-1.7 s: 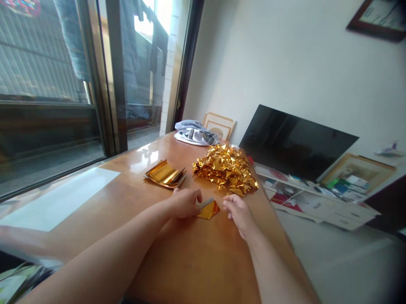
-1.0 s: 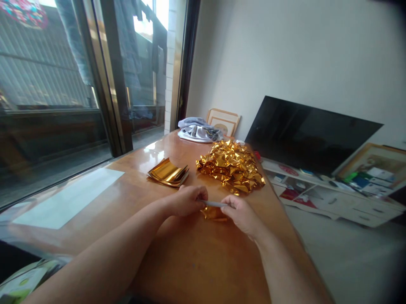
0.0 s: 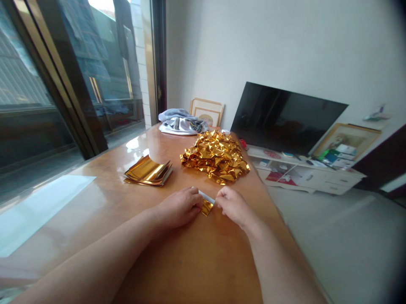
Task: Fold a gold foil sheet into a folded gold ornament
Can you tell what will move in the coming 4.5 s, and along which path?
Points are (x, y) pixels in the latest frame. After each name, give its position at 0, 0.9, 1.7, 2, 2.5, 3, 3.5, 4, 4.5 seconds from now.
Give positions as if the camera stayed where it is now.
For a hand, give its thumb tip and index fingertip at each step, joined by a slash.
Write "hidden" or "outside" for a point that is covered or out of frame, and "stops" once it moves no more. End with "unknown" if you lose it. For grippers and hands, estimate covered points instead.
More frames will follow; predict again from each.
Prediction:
left hand: (200, 208)/(202, 212) (202, 209)/(204, 210) (200, 211)/(200, 212) (201, 207)/(199, 210) (200, 203)/(196, 208) (201, 204)/(196, 205) (202, 203)/(196, 205) (201, 202)/(202, 205) (203, 203)/(200, 206)
right hand: (218, 199)/(219, 201) (213, 201)/(214, 199) (206, 210)/(211, 214) (209, 212)/(211, 213) (210, 209)/(212, 212) (211, 209)/(213, 213) (210, 209)/(212, 214) (211, 210)/(213, 213) (211, 216)/(208, 221)

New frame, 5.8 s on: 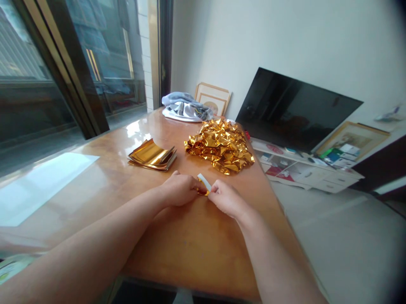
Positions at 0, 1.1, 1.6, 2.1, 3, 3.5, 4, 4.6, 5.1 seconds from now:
gold foil sheet: (204, 186) (200, 185) (201, 185) (204, 187) (203, 189) (200, 188) (200, 188) (203, 173) (191, 174)
left hand: (199, 192)/(208, 196) (191, 182)/(195, 184) (193, 182)/(197, 183) (203, 190)/(199, 188) (203, 189)/(201, 189) (196, 178)/(195, 181) (199, 177)/(195, 178) (199, 170)/(200, 162) (180, 171)/(180, 160)

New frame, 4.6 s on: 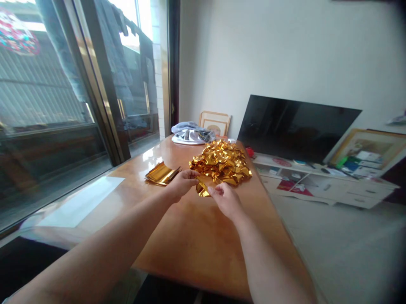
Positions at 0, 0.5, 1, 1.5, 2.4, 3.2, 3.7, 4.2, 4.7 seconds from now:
gold foil sheet: (203, 187) (190, 186) (176, 228) outside outside outside outside outside outside
left hand: (200, 184)/(201, 178) (181, 183)/(182, 176) (172, 234)/(176, 219) outside/(146, 302) outside outside outside outside outside
right hand: (210, 191)/(215, 193) (201, 193)/(206, 197) (190, 235)/(198, 238) outside outside outside outside outside outside

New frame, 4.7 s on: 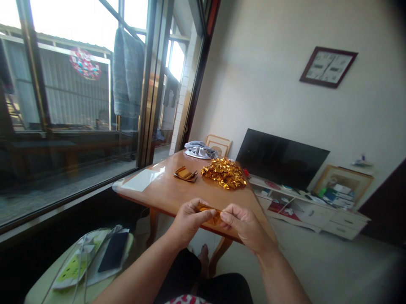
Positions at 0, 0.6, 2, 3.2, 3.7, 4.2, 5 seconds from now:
gold foil sheet: (213, 215) (216, 220) (221, 214) (227, 215) (225, 221) (226, 228) (231, 234)
left hand: (215, 212)/(211, 211) (213, 215)/(216, 216) (218, 206)/(218, 214) (223, 205)/(222, 214) (226, 214)/(224, 222) (224, 212)/(222, 222) (230, 216)/(226, 222)
right hand: (223, 214)/(223, 221) (227, 216)/(227, 225) (232, 213)/(231, 221) (240, 214)/(237, 223) (231, 219)/(232, 223) (231, 224)/(234, 232) (232, 222)/(234, 229)

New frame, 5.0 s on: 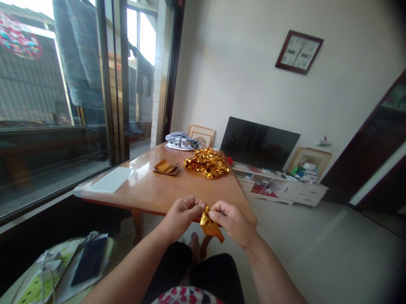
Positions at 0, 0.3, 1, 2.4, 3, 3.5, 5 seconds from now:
gold foil sheet: (210, 224) (211, 222) (211, 217) (208, 216) (208, 219) (208, 220) (213, 229)
left hand: (207, 206)/(204, 213) (206, 202)/(204, 209) (206, 204)/(205, 206) (209, 202)/(205, 206) (201, 195)/(204, 202) (209, 206)/(203, 206) (209, 211)/(210, 211)

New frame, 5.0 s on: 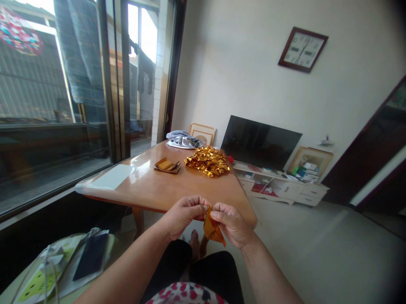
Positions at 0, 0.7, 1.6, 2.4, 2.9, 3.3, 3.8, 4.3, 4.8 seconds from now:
gold foil sheet: (213, 227) (213, 227) (207, 212) (206, 206) (210, 199) (212, 200) (212, 199) (212, 206) (213, 205)
left hand: (209, 209)/(210, 209) (208, 204)/(207, 212) (210, 207)/(205, 207) (206, 205)/(203, 202) (209, 202)/(207, 203) (211, 203)/(210, 205) (214, 202)/(211, 200) (214, 201)/(209, 198) (216, 202)/(213, 200)
right hand: (214, 215)/(217, 218) (213, 214)/(215, 218) (214, 203)/(213, 208) (214, 203)/(212, 207) (214, 202)/(212, 205) (216, 202)/(213, 205) (218, 203)/(215, 204) stops

